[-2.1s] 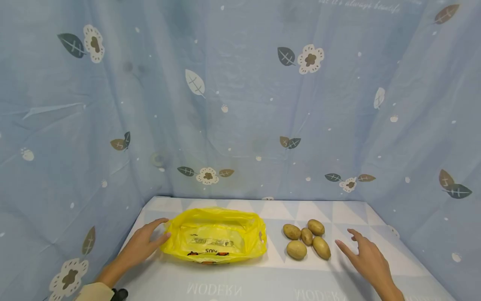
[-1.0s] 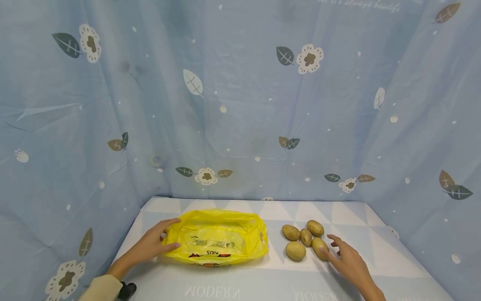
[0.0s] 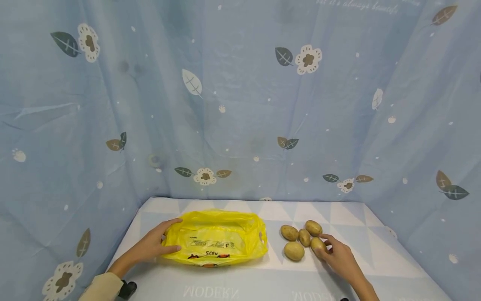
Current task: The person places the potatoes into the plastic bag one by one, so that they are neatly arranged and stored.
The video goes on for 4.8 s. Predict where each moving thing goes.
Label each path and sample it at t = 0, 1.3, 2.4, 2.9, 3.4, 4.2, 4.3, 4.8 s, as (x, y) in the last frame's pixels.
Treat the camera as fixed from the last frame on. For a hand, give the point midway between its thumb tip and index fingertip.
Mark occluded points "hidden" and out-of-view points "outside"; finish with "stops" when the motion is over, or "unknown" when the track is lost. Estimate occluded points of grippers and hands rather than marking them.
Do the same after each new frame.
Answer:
yellow-brown potato: (319, 247) (320, 246) (313, 235) (304, 232) (298, 229) (279, 226) (277, 225) (262, 224)
right hand: (316, 244) (316, 246) (310, 236) (300, 231) (293, 229) (276, 227) (272, 226) (257, 225)

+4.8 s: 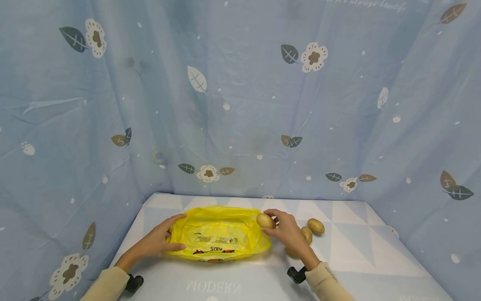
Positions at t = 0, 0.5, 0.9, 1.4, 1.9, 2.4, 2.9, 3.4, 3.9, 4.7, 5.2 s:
yellow-brown potato: (265, 222) (251, 221) (241, 220) (229, 223) (218, 225) (209, 226) (207, 226) (202, 225) stops
right hand: (260, 222) (246, 221) (236, 221) (223, 224) (213, 227) (204, 229) (202, 228) (198, 226) (197, 225) (223, 217) (244, 218)

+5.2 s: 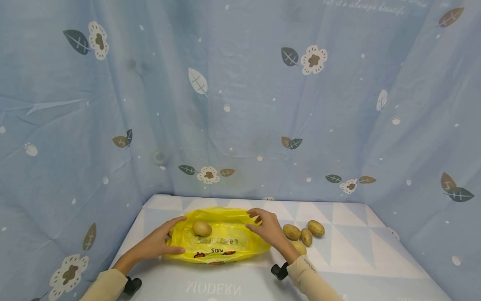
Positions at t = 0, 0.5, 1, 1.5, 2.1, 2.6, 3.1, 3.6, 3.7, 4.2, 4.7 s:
round yellow-brown potato: (298, 247) (298, 247) (298, 247) (298, 247) (296, 251) (296, 250) (297, 249) (296, 245) (295, 244) (292, 241) (287, 239)
right hand: (244, 220) (266, 224) (282, 232) (293, 242) (292, 250) (292, 251) (292, 251) (291, 247) (291, 246) (288, 242) (282, 239)

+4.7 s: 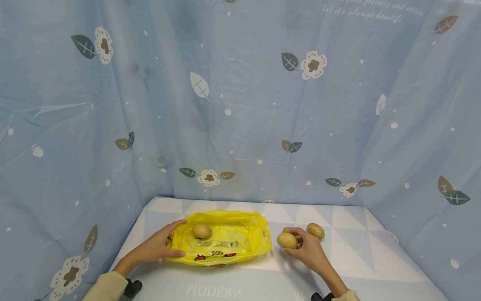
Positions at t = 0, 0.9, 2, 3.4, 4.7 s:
round yellow-brown potato: (287, 241) (275, 236) (254, 233) (225, 236) (204, 244)
right hand: (282, 241) (270, 237) (249, 234) (219, 237) (199, 246)

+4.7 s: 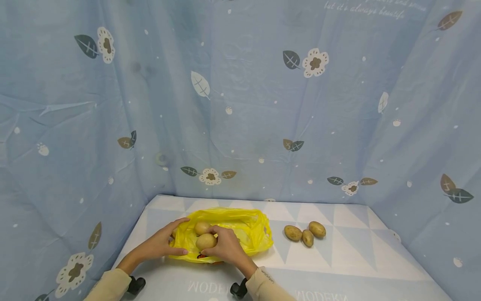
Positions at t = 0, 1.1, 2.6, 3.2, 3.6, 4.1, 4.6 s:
right hand: (200, 244) (197, 244) (266, 221) (296, 223) (311, 225) (316, 229) (315, 227)

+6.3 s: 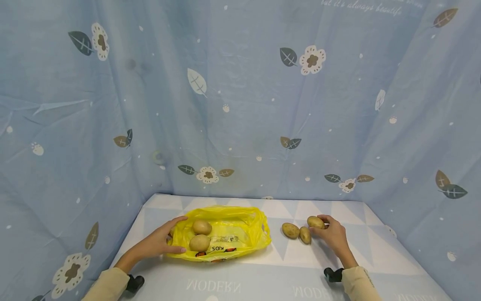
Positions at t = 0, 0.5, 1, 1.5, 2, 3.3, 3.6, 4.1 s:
yellow-brown potato: (316, 222) (311, 222) (302, 221) (292, 219) (282, 218) (254, 219) (248, 221) (239, 223)
right hand: (312, 223) (308, 223) (299, 220) (289, 219) (278, 219) (250, 220) (243, 222) (235, 224)

